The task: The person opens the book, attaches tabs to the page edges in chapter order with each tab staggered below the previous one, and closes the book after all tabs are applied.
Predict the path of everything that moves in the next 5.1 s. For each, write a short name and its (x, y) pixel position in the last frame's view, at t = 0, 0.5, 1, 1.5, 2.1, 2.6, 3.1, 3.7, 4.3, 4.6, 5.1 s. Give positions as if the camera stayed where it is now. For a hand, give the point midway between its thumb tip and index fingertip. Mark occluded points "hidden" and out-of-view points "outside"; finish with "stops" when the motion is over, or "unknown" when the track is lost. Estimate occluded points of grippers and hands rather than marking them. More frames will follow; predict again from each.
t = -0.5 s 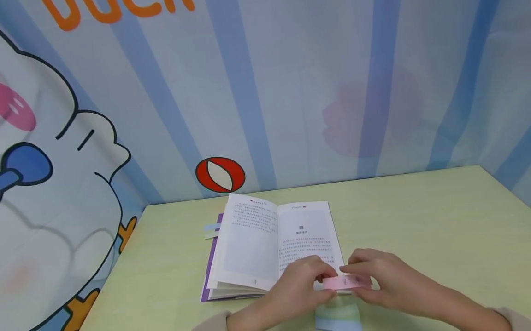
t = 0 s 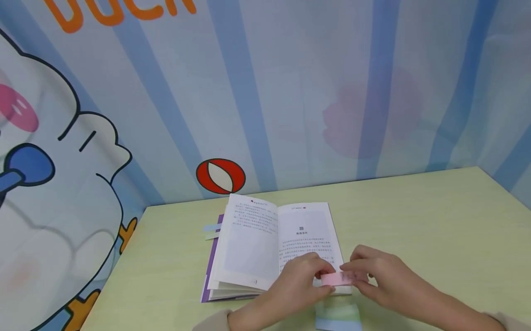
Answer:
single pink sticky tab: (343, 278) (344, 273) (345, 278) (346, 277) (347, 269) (349, 267) (349, 267) (349, 266) (348, 252) (347, 239) (344, 220)
pad of pink sticky tabs: (342, 279) (342, 275) (342, 280) (340, 283) (341, 326) hidden hidden hidden hidden hidden hidden
left hand: (328, 273) (328, 269) (327, 273) (325, 277) (325, 314) (325, 324) (325, 325) (326, 324) (323, 296) (319, 254) (315, 219)
right hand: (340, 268) (339, 263) (339, 269) (343, 264) (345, 257) (346, 256) (347, 256) (346, 254) (345, 242) (345, 228) (340, 212)

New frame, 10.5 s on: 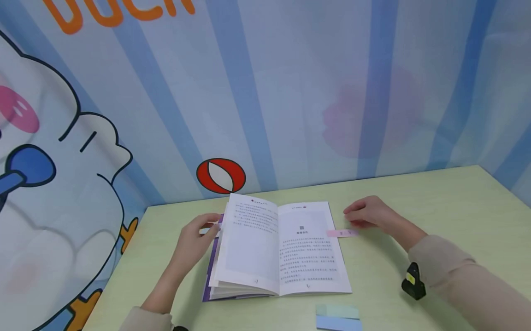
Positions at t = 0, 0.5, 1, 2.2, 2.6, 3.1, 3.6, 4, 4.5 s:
purple paperback book: (278, 248) (278, 248) (278, 248) (277, 248) (277, 247) (280, 244) (290, 244) (299, 241) (305, 241)
left hand: (224, 217) (203, 233) (206, 237) (221, 239) (223, 233) (245, 220) (266, 206) (286, 221) (290, 231)
right hand: (338, 212) (315, 213) (284, 228) (269, 240) (268, 238) (263, 228) (266, 210) (287, 207) (316, 216)

